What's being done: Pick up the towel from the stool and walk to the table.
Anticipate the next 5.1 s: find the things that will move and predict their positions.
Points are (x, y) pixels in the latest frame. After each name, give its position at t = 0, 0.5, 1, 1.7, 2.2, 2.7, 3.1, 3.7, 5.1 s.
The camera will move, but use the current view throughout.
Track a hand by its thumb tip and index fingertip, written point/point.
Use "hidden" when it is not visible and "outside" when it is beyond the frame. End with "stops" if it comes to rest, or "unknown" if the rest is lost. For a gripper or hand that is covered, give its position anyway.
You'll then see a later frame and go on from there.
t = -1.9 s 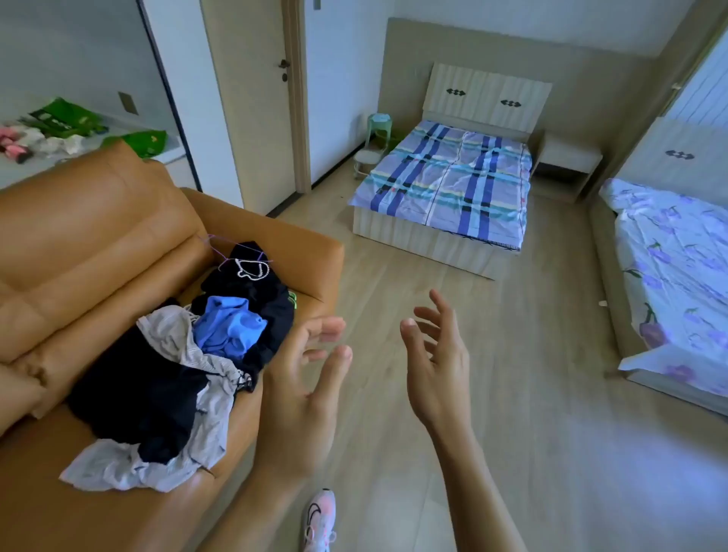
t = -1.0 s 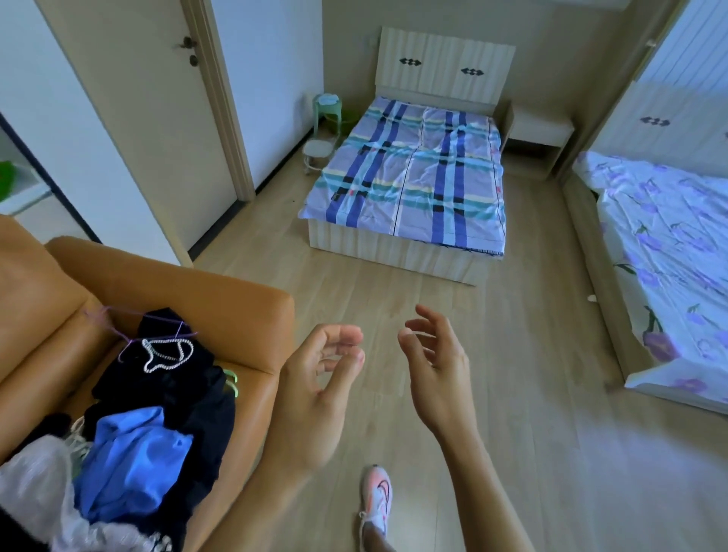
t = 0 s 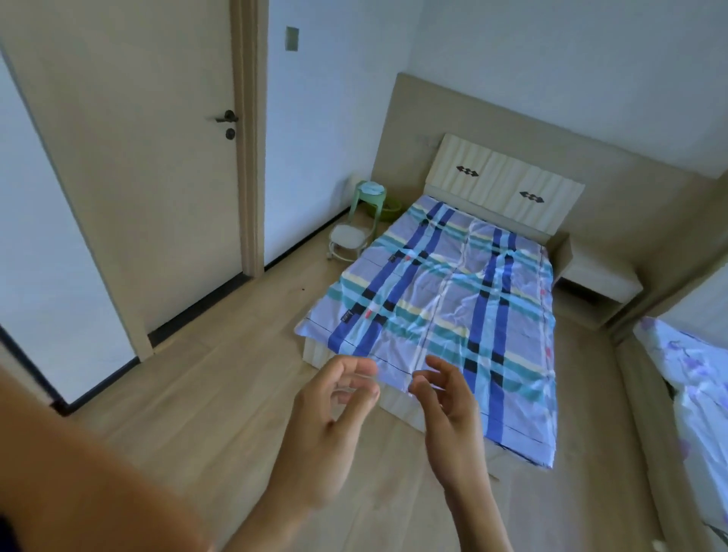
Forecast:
light blue towel: (371, 188) (371, 188) (371, 188) (371, 188) (371, 188) (371, 188) (371, 188) (374, 187) (408, 151)
left hand: (377, 387)/(382, 375) (331, 240)/(335, 242) (314, 175)/(316, 178) (292, 109)/(296, 115) (337, 109)/(340, 111) (367, 120)/(369, 121) (379, 138)/(377, 141) (372, 182)/(371, 183) (407, 132)/(409, 134)
right hand: (416, 377)/(421, 358) (361, 248)/(362, 239) (350, 191)/(349, 187) (320, 139)/(323, 138) (354, 126)/(357, 125) (378, 125)/(381, 127) (384, 137)/(387, 141) (384, 165)/(387, 169) (414, 141)/(420, 140)

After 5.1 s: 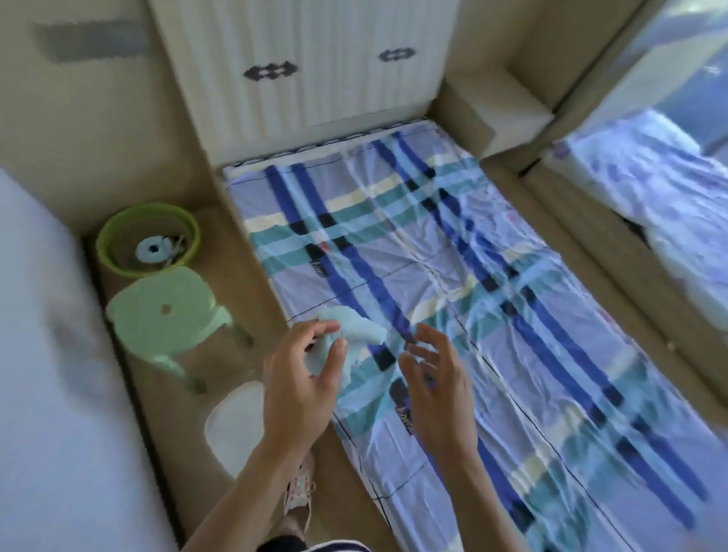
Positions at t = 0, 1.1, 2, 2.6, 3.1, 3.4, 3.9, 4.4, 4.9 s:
light blue towel: (344, 333) outside hidden hidden hidden hidden hidden hidden hidden

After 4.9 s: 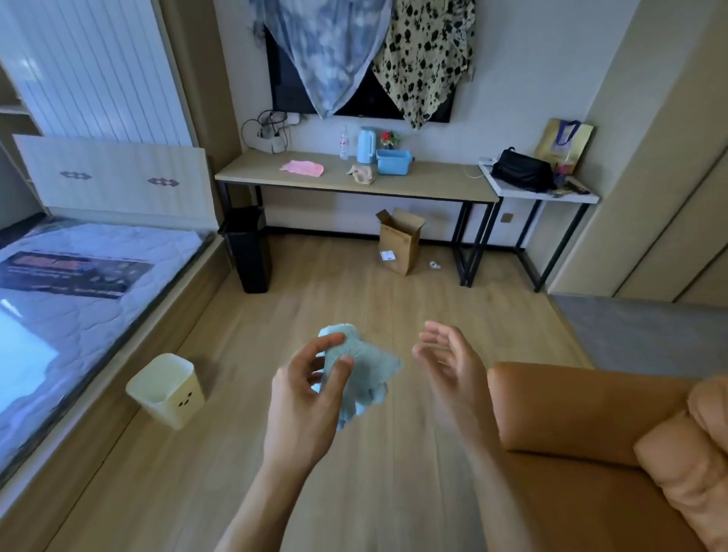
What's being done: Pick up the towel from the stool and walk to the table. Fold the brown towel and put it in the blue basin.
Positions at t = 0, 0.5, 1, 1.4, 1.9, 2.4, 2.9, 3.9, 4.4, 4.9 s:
light blue towel: (359, 371) (385, 218) (378, 161) (363, 143) (349, 127) (333, 131) (321, 148) (315, 156) stops
light brown towel: (361, 174) (361, 174) (361, 174) (361, 174) (361, 174) (361, 174) (361, 174) (345, 149) (342, 131) (344, 126)
left hand: (345, 357)/(348, 340) (376, 211)/(377, 207) (373, 157)/(374, 155) (359, 141)/(360, 138) (345, 125)/(346, 126) (330, 128)/(330, 131) (318, 146)/(318, 148) (328, 149)/(322, 141) (344, 124)/(341, 126) (347, 116)/(346, 122)
right hand: (415, 345)/(422, 324) (406, 217)/(409, 208) (395, 177)/(396, 166) (377, 146)/(379, 144) (360, 131)/(360, 131) (350, 135)/(351, 135) (344, 154)/(345, 154) (347, 144)/(348, 144) (349, 126)/(353, 125) (344, 121)/(348, 120)

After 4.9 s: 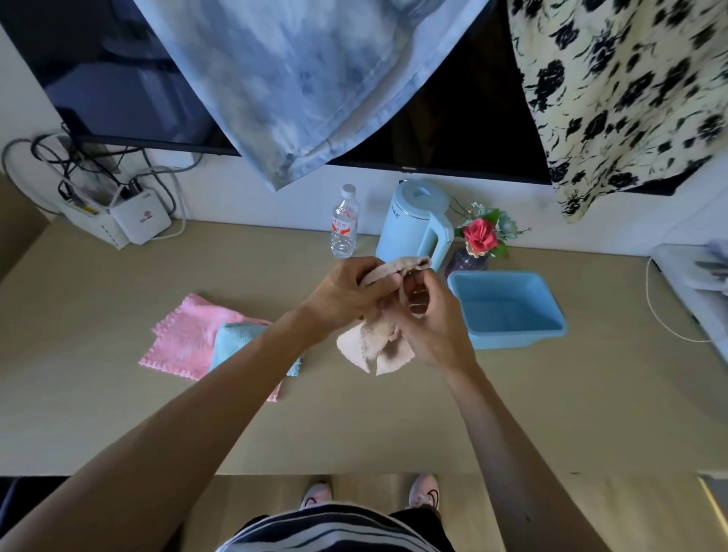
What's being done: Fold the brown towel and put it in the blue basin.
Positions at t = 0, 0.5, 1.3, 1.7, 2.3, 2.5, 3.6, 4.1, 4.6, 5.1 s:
light brown towel: (381, 324) (388, 323) (401, 330) (382, 390) (381, 388) (380, 384) (388, 370) (380, 381) (386, 384) (385, 389)
left hand: (400, 278)/(389, 292) (367, 283)/(358, 292) (337, 317)/(334, 320) (329, 399)/(324, 402) (336, 353)/(332, 360) (332, 347)/(325, 357) (363, 369)/(371, 339) (363, 425)/(372, 402) (369, 405)/(352, 413) (366, 386)/(353, 392)
right hand: (381, 300)/(398, 289) (451, 292)/(460, 303) (473, 345)/(467, 341) (436, 421)/(432, 422) (428, 375)/(428, 378) (430, 369)/(429, 373) (405, 417)/(422, 388) (396, 447)/(389, 428) (391, 414)/(395, 404) (410, 378)/(419, 392)

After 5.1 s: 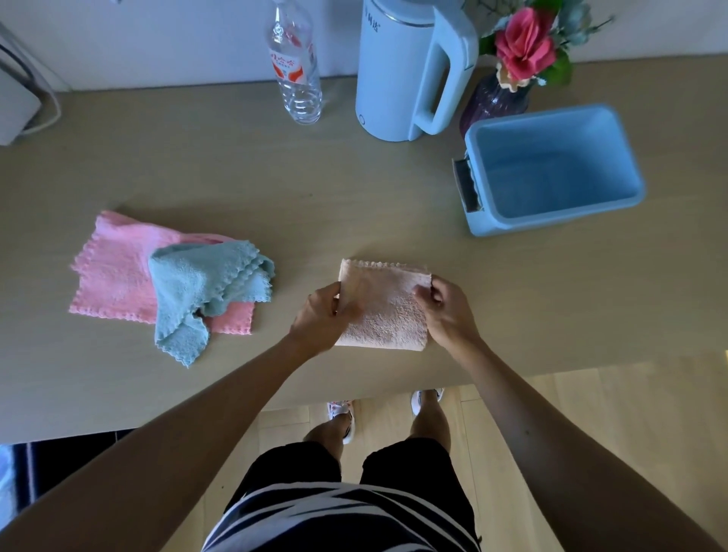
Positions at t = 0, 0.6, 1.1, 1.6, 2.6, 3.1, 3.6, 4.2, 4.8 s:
light brown towel: (383, 305) (384, 301) (379, 304) (387, 305) (534, 148) (588, 155) (551, 175) (540, 187) (525, 198)
left hand: (359, 305)/(342, 315) (351, 301)/(342, 267) (374, 321)/(361, 277) (382, 293)/(376, 264) (511, 129)/(497, 109) (561, 167)/(562, 135) (540, 194)/(535, 163) (523, 198)/(520, 176) (520, 214)/(514, 176)
right hand: (415, 287)/(426, 305) (417, 272)/(437, 254) (380, 319)/(402, 277) (416, 313)/(449, 278) (584, 159)/(615, 125) (632, 156)/(608, 135) (594, 161)/(577, 135) (578, 173)/(560, 162) (550, 181)/(534, 170)

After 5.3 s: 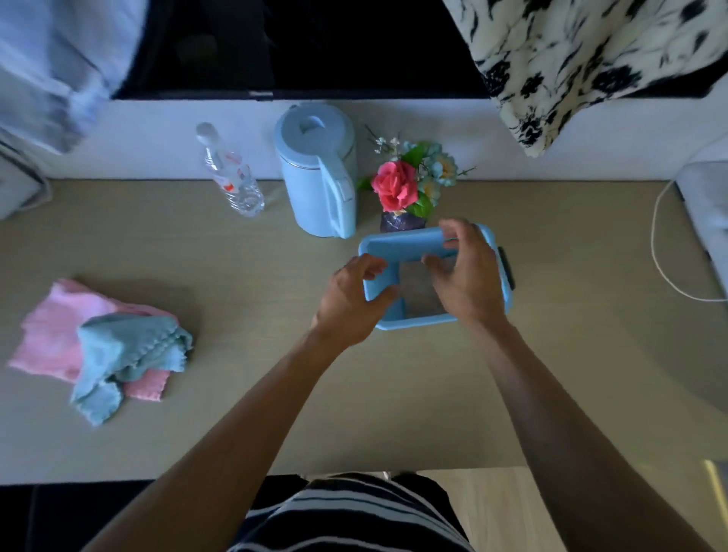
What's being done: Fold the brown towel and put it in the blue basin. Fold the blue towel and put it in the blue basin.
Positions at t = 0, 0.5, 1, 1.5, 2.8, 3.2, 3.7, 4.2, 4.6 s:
light blue towel: (125, 353) (125, 353) (137, 345) (125, 356) (236, 284) (240, 301) (265, 370) (271, 362) (274, 355)
left hand: (393, 291)/(382, 271) (195, 337)/(186, 320) (140, 388)/(134, 357) (90, 330)/(88, 329) (126, 243)/(143, 239) (144, 316)/(151, 307) (200, 398)/(202, 400) (206, 335)/(206, 339) (207, 322)/(208, 322)
right hand: (428, 256)/(441, 228) (224, 313)/(242, 274) (185, 351)/(195, 309) (169, 349)/(182, 301) (287, 237)/(286, 237) (303, 321)/(296, 314) (324, 398)/(320, 397) (324, 335)/(322, 344) (325, 322)/(326, 324)

